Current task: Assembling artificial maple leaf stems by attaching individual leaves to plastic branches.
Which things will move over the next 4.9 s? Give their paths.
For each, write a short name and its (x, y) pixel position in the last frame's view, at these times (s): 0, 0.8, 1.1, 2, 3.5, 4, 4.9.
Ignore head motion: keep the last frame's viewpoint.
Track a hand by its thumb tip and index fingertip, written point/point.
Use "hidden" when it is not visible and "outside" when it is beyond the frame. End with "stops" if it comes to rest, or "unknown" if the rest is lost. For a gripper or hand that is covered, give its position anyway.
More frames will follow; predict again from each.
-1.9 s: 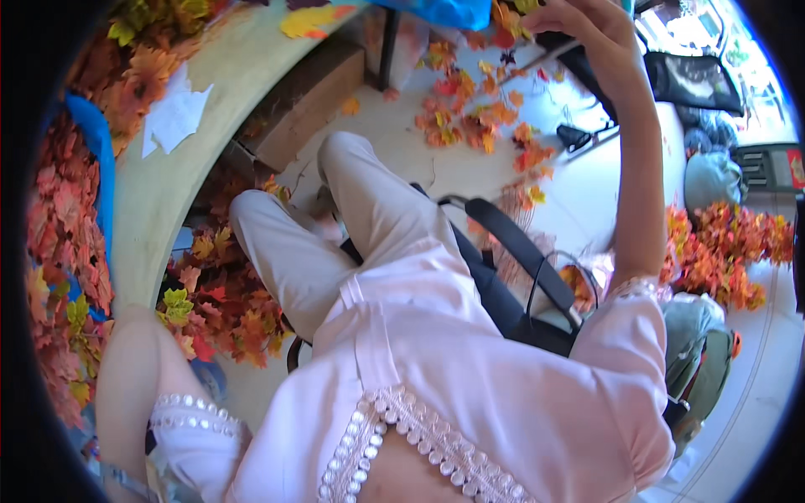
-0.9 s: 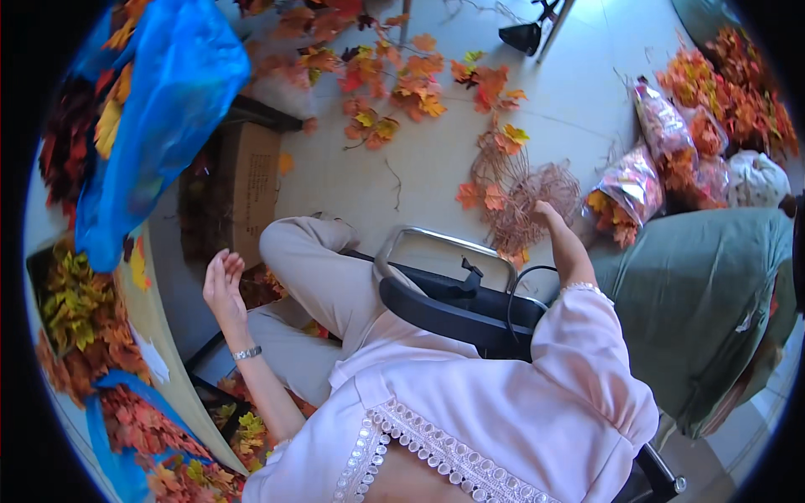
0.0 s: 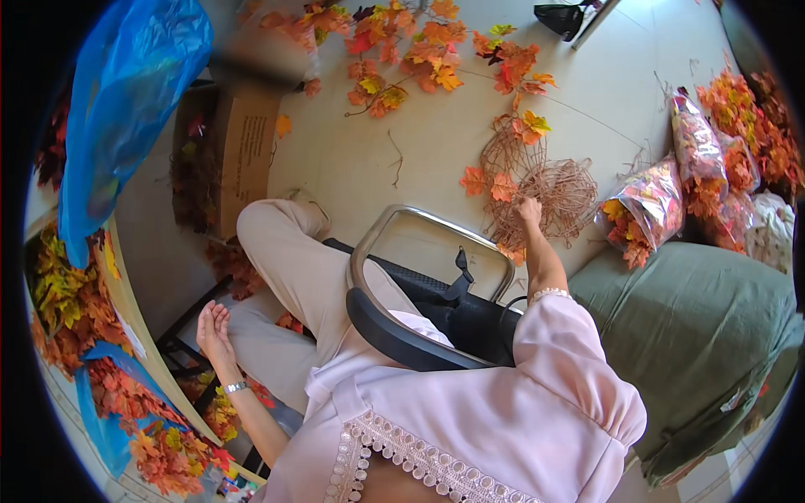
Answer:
brown plastic branch with ring end: hidden (528, 189) (532, 166) (150, 377) (172, 435) (179, 452) (151, 401)
left hand: (206, 311)/(211, 302) (222, 349)/(227, 342) (222, 336)/(227, 329) (145, 375)/(146, 368) (162, 451)/(171, 452) (166, 467)/(169, 464) (124, 415)/(116, 395)
right hand: (516, 202)/(517, 198) (514, 190)/(520, 188) (531, 152)/(530, 153) (119, 378)/(103, 362) (66, 332)/(78, 337) unknown

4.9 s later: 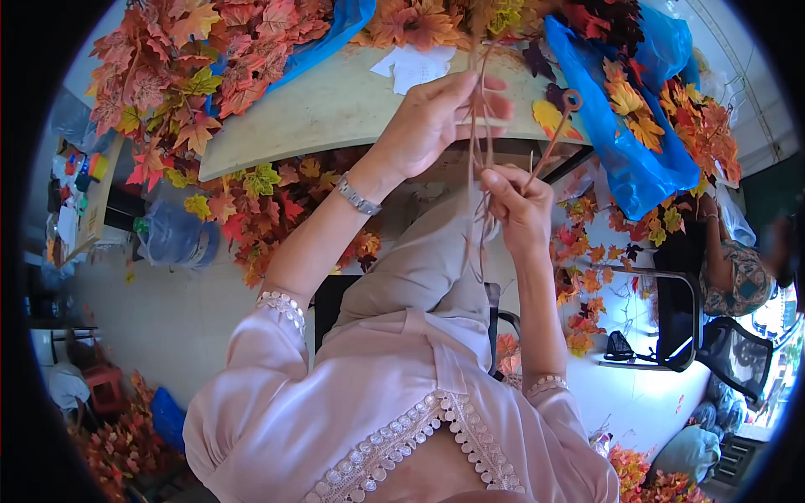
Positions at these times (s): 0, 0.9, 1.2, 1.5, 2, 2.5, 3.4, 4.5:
brown plastic branch with ring end: (482, 157) (495, 106) (490, 156) (525, 156) (482, 120) (497, 180) (461, 176) (527, 157)
left hand: (468, 74)/(501, 89) (349, 72)/(350, 99) (343, 102)/(329, 131) (375, 141)/(372, 157) (449, 128)/(456, 118) (486, 145)/(489, 165) (464, 128)/(444, 176) (525, 162)/(513, 152)
right hand: (486, 177)/(483, 173) (629, 224)/(623, 254) (637, 253)/(641, 279) (642, 247)/(642, 276) (542, 247)/(542, 277) (515, 170)/(502, 175) (593, 182)/(575, 205) (541, 140)/(530, 150)

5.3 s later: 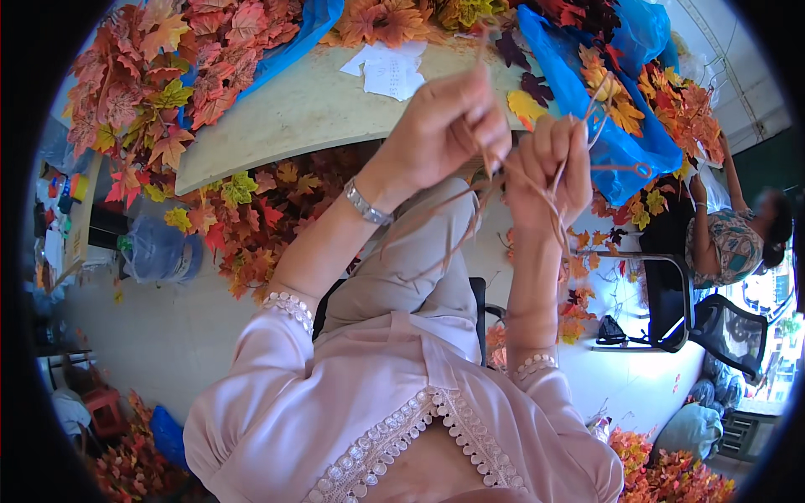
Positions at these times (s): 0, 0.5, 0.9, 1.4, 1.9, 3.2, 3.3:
brown plastic branch with ring end: (503, 176) (435, 210) (459, 152) (424, 166) (329, 269) (378, 264) (376, 264)
left hand: (462, 62)/(451, 113) (261, 66)/(264, 112) (160, 109)/(170, 142) (122, 156)/(133, 182) (107, 165)/(118, 185) (134, 172)/(142, 169) (128, 174)/(135, 170)
right hand: (593, 128)/(572, 155) (670, 168)/(651, 180) (686, 191)/(668, 196) (693, 228)/(685, 230) (598, 194)/(589, 192) (601, 157)/(598, 140) (598, 157)/(597, 139)

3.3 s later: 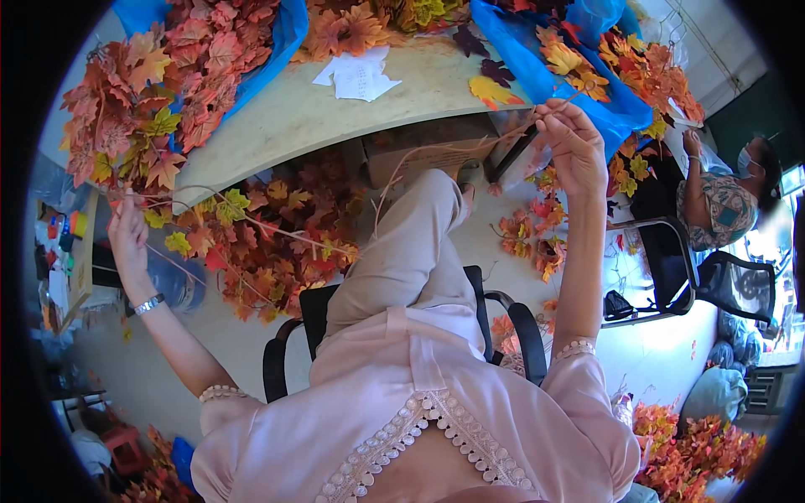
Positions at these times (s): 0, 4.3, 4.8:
right hand: (556, 117)/(552, 101) (175, 313)/(179, 304) (332, 353)/(309, 331)

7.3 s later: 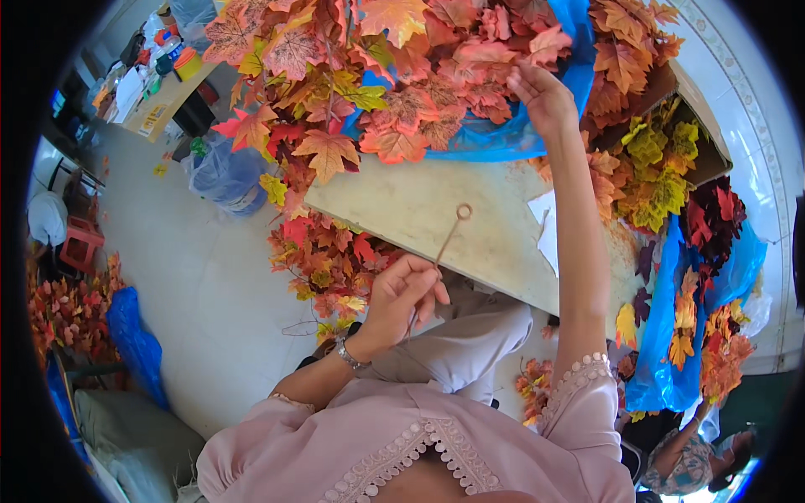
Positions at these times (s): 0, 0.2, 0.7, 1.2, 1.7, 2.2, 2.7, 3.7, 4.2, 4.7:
brown plastic branch with ring end: (428, 283) (419, 283) (503, 282) (541, 319) (545, 329) (545, 335) (544, 339) (537, 346) (533, 350) (529, 343)
orange-pink maple leaf pair: (546, 48) (504, 115) (519, 302) (552, 353) (530, 370) (527, 370) (518, 374) (518, 386) (519, 390) (544, 376)
left hand: (428, 272)/(434, 276) (422, 271)/(428, 271) (509, 284)/(509, 279) (543, 322)/(545, 313) (544, 331)/(543, 327) (548, 338)/(548, 329) (545, 344)/(544, 335) (543, 345)/(541, 341) (545, 345)/(540, 345) (515, 339)/(516, 327)
right hand: (531, 69)/(521, 63) (535, 148)/(526, 143) (526, 300)/(535, 279) (578, 330)/(580, 325) (545, 343)/(547, 330) (546, 347)/(550, 341) (539, 349)/(544, 345) (538, 352)/(537, 345) (543, 347)/(537, 342) (562, 333)/(553, 333)

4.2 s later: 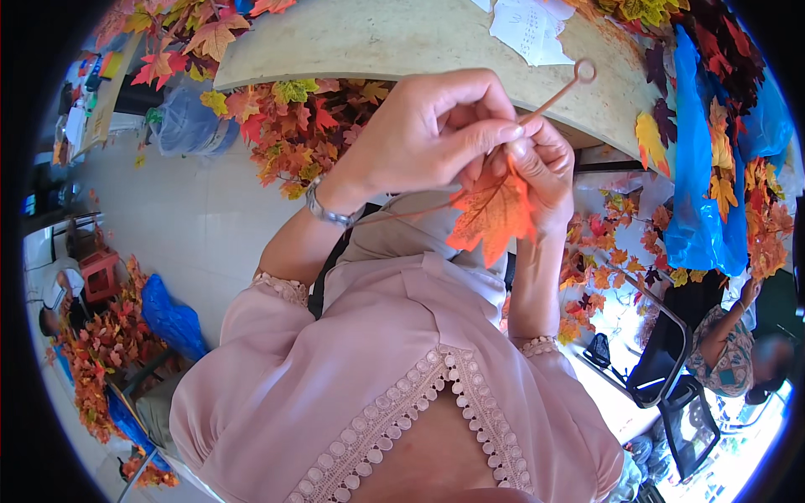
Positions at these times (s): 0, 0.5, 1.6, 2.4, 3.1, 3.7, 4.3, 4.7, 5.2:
brown plastic branch with ring end: (501, 145) (499, 142) (490, 101) (477, 101) (481, 114) (489, 91) (474, 83) (478, 73) (410, 57)
orange-pink maple leaf pair: (493, 211) (536, 192) (508, 156) (488, 153) (497, 164) (518, 155) (437, 127) (430, 108) (380, 90)
yellow-green maple leaf pair: hidden hidden hidden outside (599, 50) (589, 124) (545, 180) (446, 257) (514, 186)
left hand: (512, 129)/(506, 132) (472, 136)/(472, 122) (474, 148)/(479, 131) (460, 150)/(463, 132) (462, 156)/(468, 138) (465, 123)/(469, 104) (428, 120)/(475, 109) (469, 125)/(480, 117) (379, 73)/(406, 93)
right hand: (518, 140)/(507, 135) (548, 123)/(534, 125) (647, 38)/(639, 39) unknown

